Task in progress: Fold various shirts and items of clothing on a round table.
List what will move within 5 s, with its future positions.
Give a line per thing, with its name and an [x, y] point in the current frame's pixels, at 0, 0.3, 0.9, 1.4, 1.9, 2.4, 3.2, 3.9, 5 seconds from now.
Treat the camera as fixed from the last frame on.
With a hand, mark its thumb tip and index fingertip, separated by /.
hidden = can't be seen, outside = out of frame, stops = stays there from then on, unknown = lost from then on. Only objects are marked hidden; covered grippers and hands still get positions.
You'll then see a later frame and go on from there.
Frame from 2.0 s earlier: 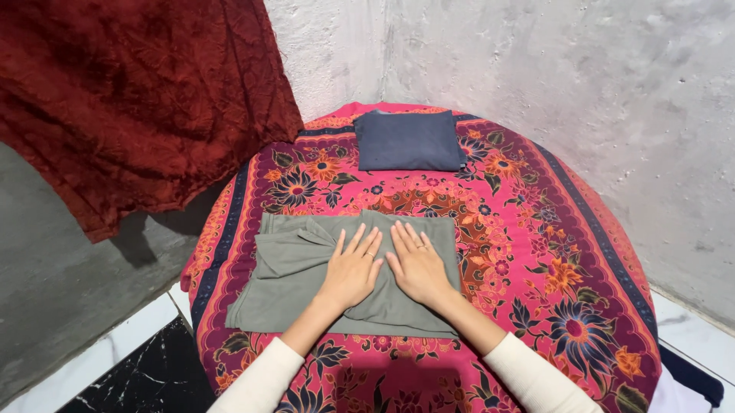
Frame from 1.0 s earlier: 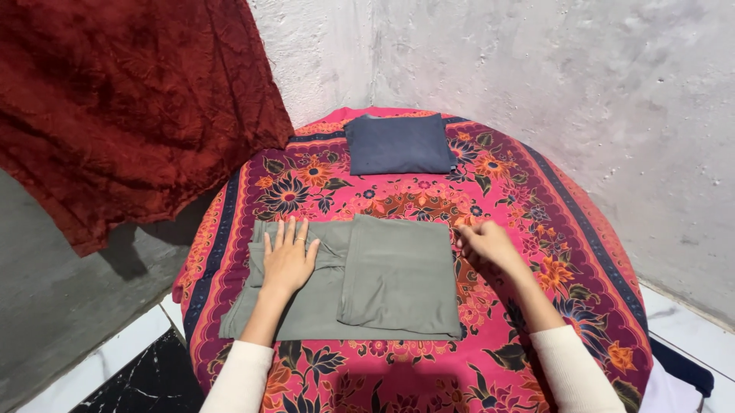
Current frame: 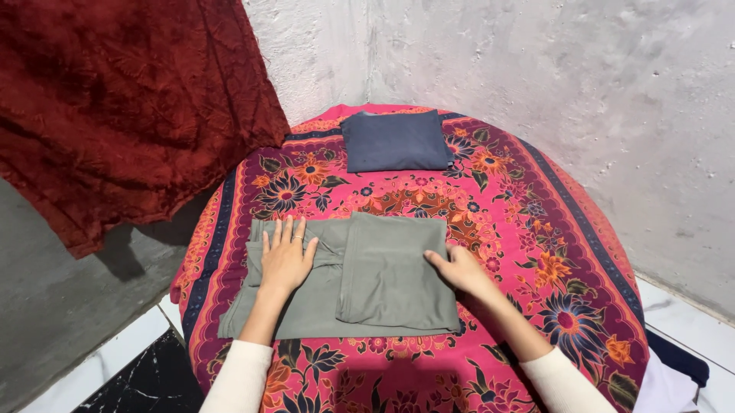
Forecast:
gray-green garment: [342, 275] [342, 276] [350, 275] [363, 273] [418, 274] [455, 277] [397, 275] [390, 280] [390, 280]
left hand: [315, 240]/[300, 217] [315, 241]/[300, 218] [284, 226]/[252, 214] [273, 229]/[249, 218] [273, 230]/[249, 218] [275, 230]/[250, 217] [277, 230]/[250, 217] [374, 264]/[367, 230] [386, 247]/[368, 213]
right hand: [426, 254]/[434, 265] [422, 249]/[420, 239] [429, 238]/[423, 231] [445, 233]/[437, 227] [504, 238]/[498, 228] [537, 256]/[534, 246] [368, 258]/[370, 229] [398, 269]/[397, 236] [395, 235]/[411, 207]

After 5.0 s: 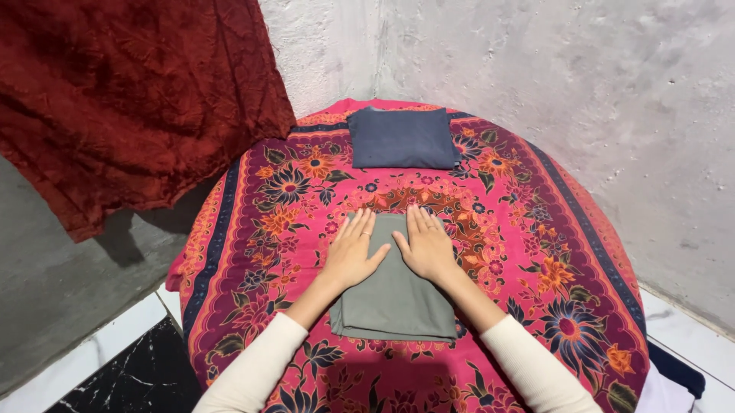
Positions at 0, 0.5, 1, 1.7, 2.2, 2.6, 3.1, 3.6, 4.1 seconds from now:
gray-green garment: [392, 276] [392, 276] [392, 276] [392, 276] [397, 254] [404, 197] [391, 268] [391, 268] [393, 262]
left hand: [387, 245]/[370, 210] [390, 303]/[371, 250] [393, 309]/[380, 260] [399, 343]/[404, 320] [355, 282]/[356, 265] [322, 198]/[332, 191] [318, 268]/[311, 264] [354, 311]/[338, 310] [344, 284]/[355, 284]
right hand: [396, 233]/[413, 206] [402, 317]/[405, 275] [410, 322]/[404, 287] [431, 223]/[433, 229] [447, 209]/[449, 215] [485, 206]/[488, 205] [472, 287]/[473, 280] [417, 329]/[410, 286] [462, 290]/[451, 267]

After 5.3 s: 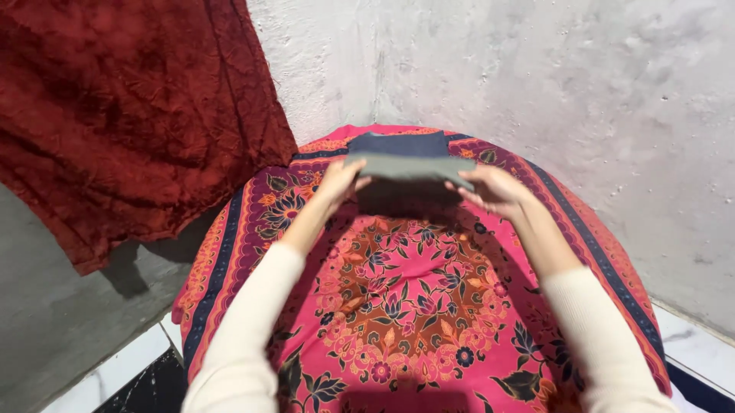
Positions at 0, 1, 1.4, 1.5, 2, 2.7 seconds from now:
gray-green garment: [408, 178] [405, 163] stops
left hand: [363, 158]/[368, 159] [366, 177]/[360, 174] [398, 180]/[395, 162] [400, 189]/[397, 169] [348, 199]/[339, 186] [352, 245]/[341, 227]
right hand: [461, 172]/[451, 170] [447, 175]/[447, 172] [421, 177]/[422, 157] [411, 185]/[411, 164] [439, 204]/[449, 191] [471, 250]/[477, 231]

